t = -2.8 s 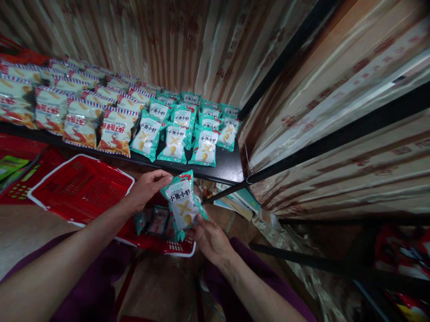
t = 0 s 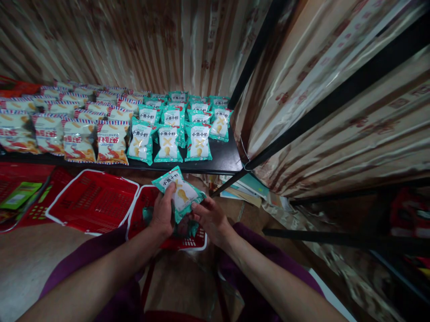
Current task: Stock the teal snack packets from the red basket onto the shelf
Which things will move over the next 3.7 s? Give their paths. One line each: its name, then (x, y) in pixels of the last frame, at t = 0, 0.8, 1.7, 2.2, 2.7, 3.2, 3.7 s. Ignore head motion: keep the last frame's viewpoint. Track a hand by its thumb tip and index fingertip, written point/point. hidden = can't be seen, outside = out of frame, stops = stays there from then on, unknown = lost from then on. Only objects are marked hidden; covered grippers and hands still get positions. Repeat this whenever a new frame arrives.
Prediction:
teal snack packet: (179, 193) (181, 192) (235, 147) (233, 125) (228, 124) stops
left hand: (175, 183)/(179, 186) (182, 190)/(177, 186) (234, 150)/(217, 137) (231, 133)/(218, 125) (232, 135)/(221, 124) (229, 126)/(224, 125) (225, 124)/(226, 125)
right hand: (191, 205)/(191, 200) (202, 207)/(202, 212) (234, 162)/(248, 147) (233, 135)/(244, 126) (230, 138)/(236, 127) (232, 126)/(234, 126) (229, 120)/(233, 128)

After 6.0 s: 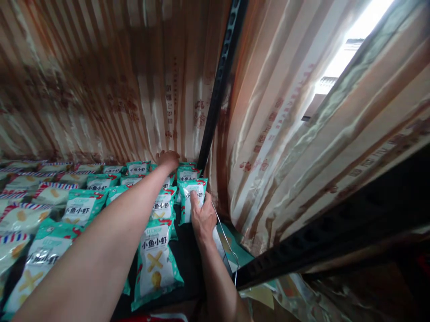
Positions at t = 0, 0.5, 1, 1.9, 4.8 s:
right hand: (195, 192)/(203, 193) (196, 192)/(203, 194) (196, 188)/(205, 188) (198, 184)/(207, 180) outside

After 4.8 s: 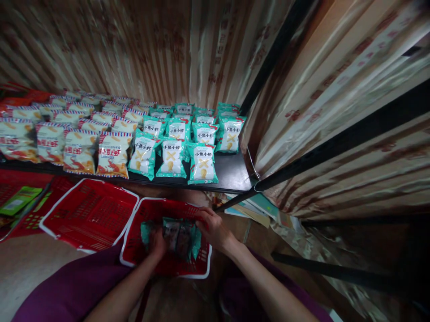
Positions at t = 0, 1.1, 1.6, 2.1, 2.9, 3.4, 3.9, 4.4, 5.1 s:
teal snack packet: (150, 235) (207, 184) (209, 190) (206, 189) (207, 184) (210, 190) (210, 185) (213, 182) (225, 192)
left hand: (170, 233)/(166, 232) (193, 156)/(189, 160) (193, 169)/(185, 171) (184, 163)/(177, 166) (210, 178)/(195, 164) (209, 182)/(193, 167) (212, 178)/(196, 160) (209, 182)/(189, 161) (210, 187)/(201, 167)
right hand: (200, 222)/(194, 218) (212, 208)/(208, 184) (221, 211)/(221, 198) (223, 212)/(218, 203) (223, 211)/(220, 205) (230, 223)/(228, 222) (238, 214)/(229, 215) (238, 215)/(237, 213) (228, 231)/(222, 234)

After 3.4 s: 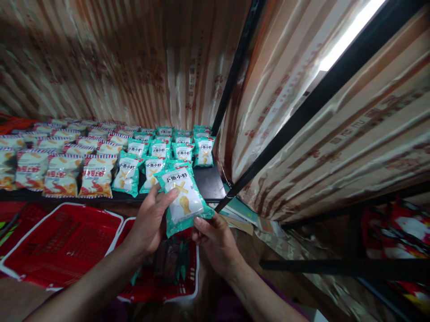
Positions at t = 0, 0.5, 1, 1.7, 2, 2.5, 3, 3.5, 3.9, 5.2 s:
teal snack packet: (181, 197) (181, 193) (183, 190) (192, 197) (185, 194) (178, 198) (180, 200) (184, 199) (182, 200) (183, 210)
left hand: (179, 190)/(170, 180) (179, 186)/(171, 174) (178, 189)/(165, 175) (178, 193)/(175, 179) (186, 196)/(181, 185) (176, 188)/(173, 183) (173, 188)/(171, 179) (180, 192)/(178, 182) (178, 191)/(177, 185) (174, 187)/(170, 190)
right hand: (195, 220)/(197, 222) (201, 213)/(197, 216) (203, 214)/(203, 214) (198, 230)/(192, 232) (189, 237)/(179, 236) (190, 236)/(187, 227) (198, 217)/(198, 201) (200, 213)/(200, 202) (199, 216)/(201, 203) (206, 214)/(205, 218)

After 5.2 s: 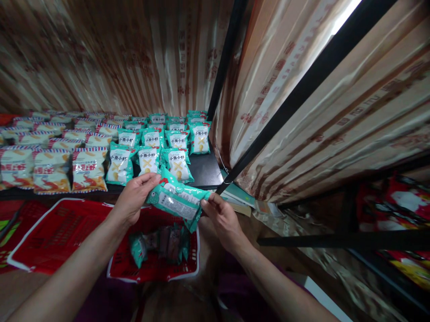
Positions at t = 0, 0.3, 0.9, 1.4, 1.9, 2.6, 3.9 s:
teal snack packet: (177, 199) (176, 202) (175, 200) (175, 198) (174, 198) (168, 195) (194, 184)
left hand: (166, 176)/(163, 180) (162, 179)/(157, 181) (161, 178)/(156, 181) (158, 177)/(153, 180) (155, 177)/(151, 181) (154, 177)/(150, 184) (192, 200)/(186, 189)
right hand: (202, 202)/(201, 205) (202, 201)/(202, 206) (202, 201)/(206, 206) (199, 203)/(202, 196) (200, 199)/(206, 186) (190, 217)/(183, 198) (208, 193)/(201, 188)

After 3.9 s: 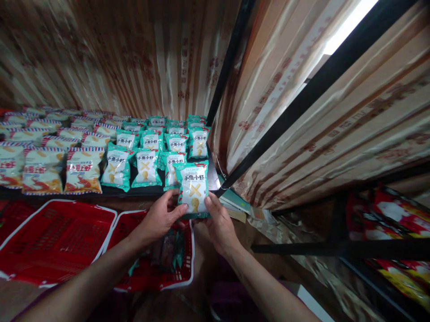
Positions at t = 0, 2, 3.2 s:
teal snack packet: (193, 189) (203, 152) (202, 152)
left hand: (191, 205)/(185, 193) (207, 169)/(199, 161) (206, 167)/(201, 161)
right hand: (207, 199)/(200, 193) (210, 162)/(211, 156) (204, 166)/(210, 159)

